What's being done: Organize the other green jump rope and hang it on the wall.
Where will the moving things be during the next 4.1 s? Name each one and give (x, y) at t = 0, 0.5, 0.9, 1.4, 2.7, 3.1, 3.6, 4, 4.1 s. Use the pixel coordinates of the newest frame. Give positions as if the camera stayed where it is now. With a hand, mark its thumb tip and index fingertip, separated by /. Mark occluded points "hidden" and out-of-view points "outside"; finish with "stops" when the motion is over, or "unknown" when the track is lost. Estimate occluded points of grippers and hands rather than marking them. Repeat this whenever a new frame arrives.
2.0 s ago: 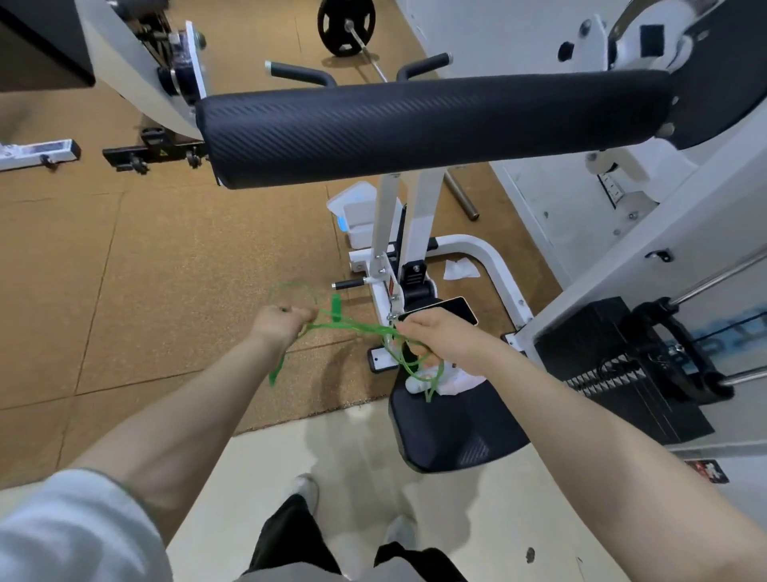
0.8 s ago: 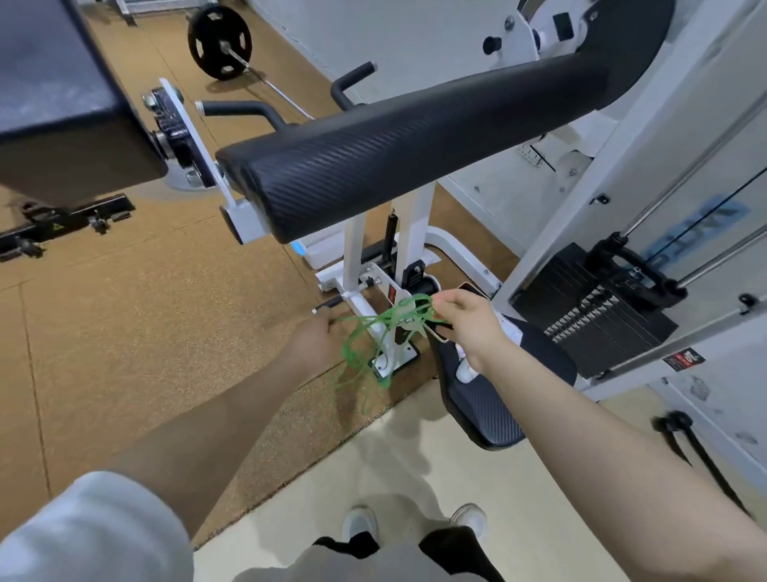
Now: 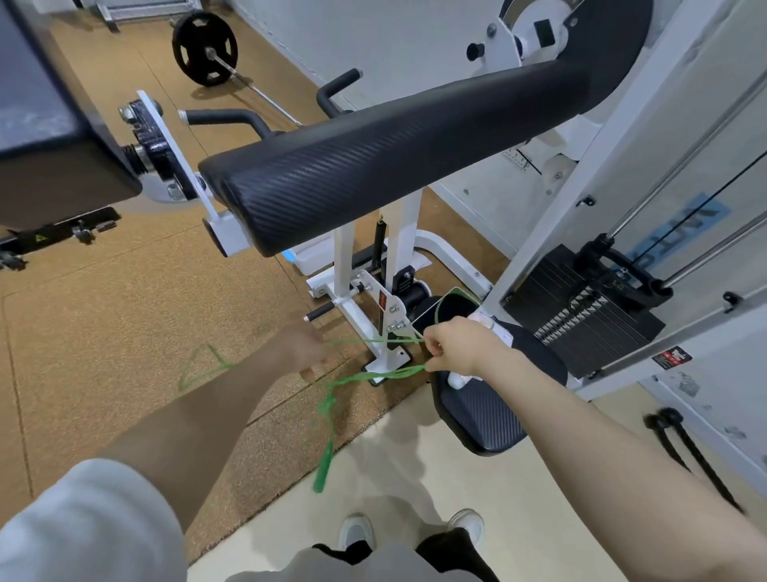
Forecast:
green jump rope: (348, 378) (386, 334) (393, 340) (394, 353) (367, 374) (385, 349) (397, 423) (387, 408) (390, 398)
left hand: (343, 340)/(325, 363) (293, 341)/(308, 337) (305, 335)/(301, 311) (374, 317)/(399, 360) (348, 333)/(348, 344) (298, 340)/(290, 343) (414, 350)/(428, 367) (404, 340)/(428, 329) (384, 328)/(393, 314)
right hand: (423, 360)/(438, 356) (436, 344)/(433, 353) (419, 309)/(416, 310) (416, 265)/(391, 259) (410, 337)/(408, 360) (460, 313)/(459, 336) (390, 413)/(376, 430) (396, 385)/(384, 382) (389, 369)/(394, 392)

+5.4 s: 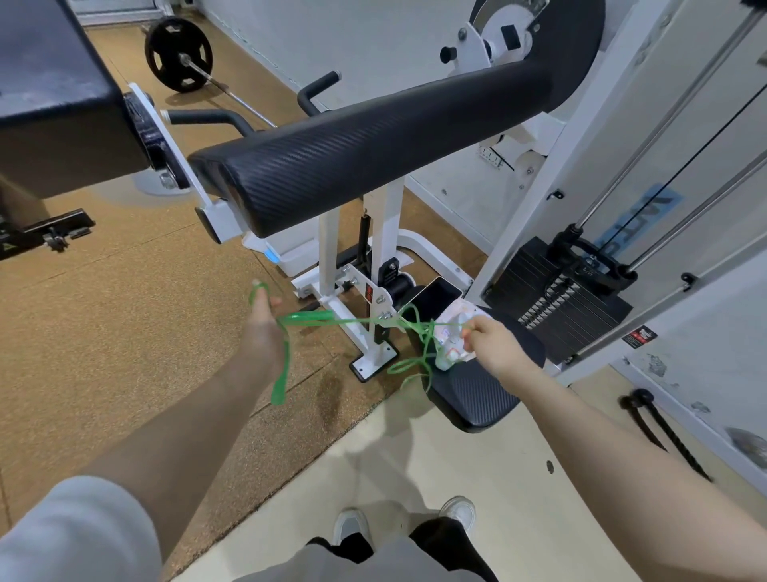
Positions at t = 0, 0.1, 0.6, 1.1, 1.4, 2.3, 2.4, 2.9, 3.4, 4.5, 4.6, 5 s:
green jump rope: (383, 326) (400, 323) (386, 322) (396, 341) (396, 332) (405, 342) (403, 329) (361, 305) (378, 313) (355, 305) stops
left hand: (258, 282)/(291, 297) (280, 291)/(285, 307) (303, 348)/(270, 344) (277, 336)/(279, 335) (314, 392)/(303, 373) (377, 285)/(391, 299) (368, 279)/(371, 289) (325, 287)/(337, 278) (355, 340)/(344, 350) (342, 293)/(349, 268) (338, 300)/(344, 276) (299, 289)/(299, 294)
right hand: (474, 336)/(461, 342) (474, 323)/(477, 317) (497, 259)/(504, 270) (449, 344)/(475, 351) (415, 322)/(423, 326) (412, 318)/(425, 331) (420, 318)/(428, 325) (455, 246)/(436, 233) (426, 252)/(472, 243) (380, 299)/(392, 255) (428, 259)/(413, 248) (474, 260)/(489, 247)

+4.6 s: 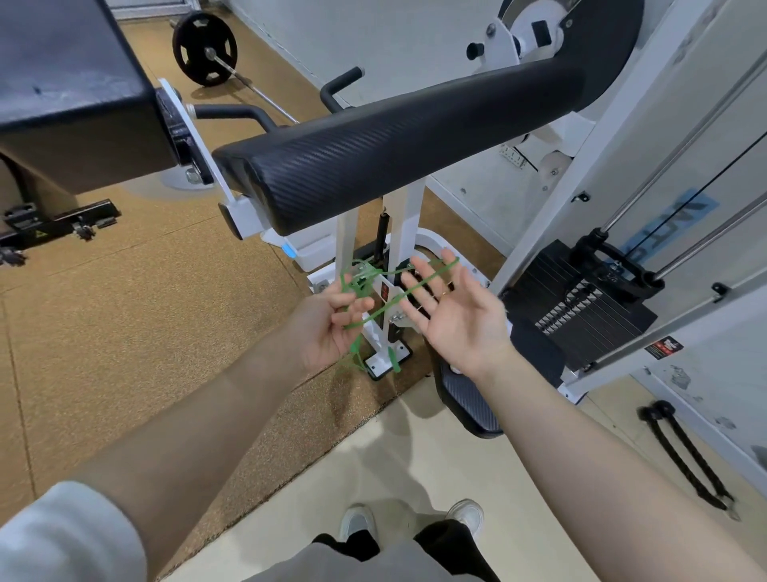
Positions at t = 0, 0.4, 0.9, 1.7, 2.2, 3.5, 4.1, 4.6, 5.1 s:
green jump rope: (374, 300) (378, 303) (374, 316) (418, 344) (424, 338) (474, 316) (465, 342) (503, 380) (466, 403)
left hand: (356, 301)/(362, 276) (318, 288)/(318, 293) (350, 319)/(347, 285) (329, 281)/(333, 294) (394, 284)/(406, 296) (354, 323)/(368, 322) (290, 398)/(283, 385) (516, 389)/(504, 365) (442, 354)/(461, 357)
right hand: (450, 263)/(434, 251) (497, 265)/(512, 252) (446, 302)/(452, 337) (441, 346)/(456, 336) (429, 315)/(446, 331) (586, 277)/(580, 273) (543, 282)/(552, 296) (478, 289)/(447, 246) (495, 278)/(466, 317)

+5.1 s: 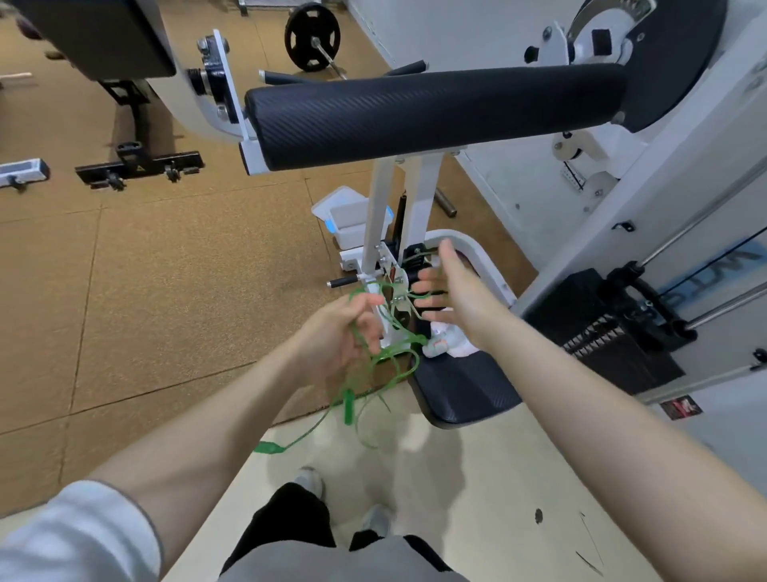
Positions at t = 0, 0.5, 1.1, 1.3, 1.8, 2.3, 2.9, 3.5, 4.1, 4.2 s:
green jump rope: (381, 350) (307, 330) (306, 309) (304, 327) (327, 302) (271, 266) (261, 261) (253, 308) (206, 297) (206, 297)
left hand: (368, 297)/(388, 307) (301, 248)/(333, 253) (220, 248)/(236, 254) (222, 327)/(222, 329) (224, 317)/(215, 308) (230, 239)/(238, 222) (246, 260)/(255, 227) (212, 279)/(199, 292) (208, 264)/(187, 278) (199, 262)/(171, 268)
right hand: (436, 241)/(411, 279) (317, 346)/(316, 321) (394, 287)/(366, 287) (436, 294)/(371, 281) (452, 268)/(392, 277) (387, 227)/(307, 231) (356, 215)/(298, 234) (333, 309)/(334, 292) (254, 239)/(260, 266) (285, 213)/(280, 244)

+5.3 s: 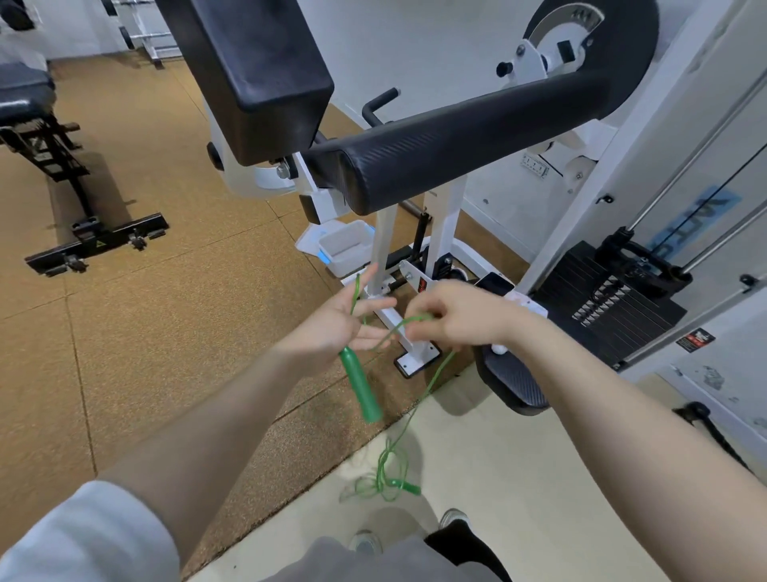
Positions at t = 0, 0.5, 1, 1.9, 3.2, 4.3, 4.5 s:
green jump rope: (389, 402) (409, 347) (470, 362) (546, 355) (516, 311) (418, 314) (400, 319)
left hand: (358, 341)/(381, 269) (432, 273)/(468, 275) (385, 259)/(390, 257) (459, 256)/(456, 241) (409, 246)/(399, 234) (283, 290)/(292, 279) (296, 305)/(309, 303)
right hand: (399, 335)/(415, 341) (429, 264)/(436, 282) (464, 328)/(463, 333) (527, 326)/(510, 322) (534, 302)/(541, 310) (456, 288)/(472, 301) (447, 288)/(465, 308)

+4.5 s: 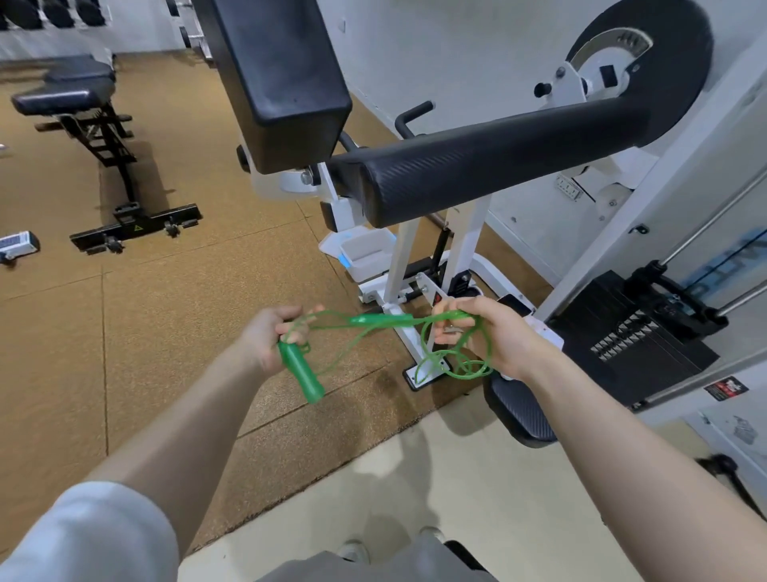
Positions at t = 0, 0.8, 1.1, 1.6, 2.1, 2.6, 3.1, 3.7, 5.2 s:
green jump rope: (401, 336) (369, 368) (382, 360) (382, 329) (389, 318) (352, 353) (398, 375) (348, 355) (318, 377)
left hand: (302, 310)/(315, 310) (278, 279)/(281, 275) (307, 293)/(307, 278) (359, 348)/(354, 363) (242, 276)/(265, 265) (192, 274)/(185, 262) (315, 397)/(306, 375) (260, 255)/(293, 242) (307, 303)/(313, 267)
right hand: (451, 311)/(466, 334) (364, 336)/(363, 353) (398, 304)/(393, 321) (457, 278)/(448, 278) (486, 315)/(483, 302) (452, 378)/(470, 379) (430, 327)/(441, 362) (447, 409)/(453, 402) (334, 431)/(311, 411)

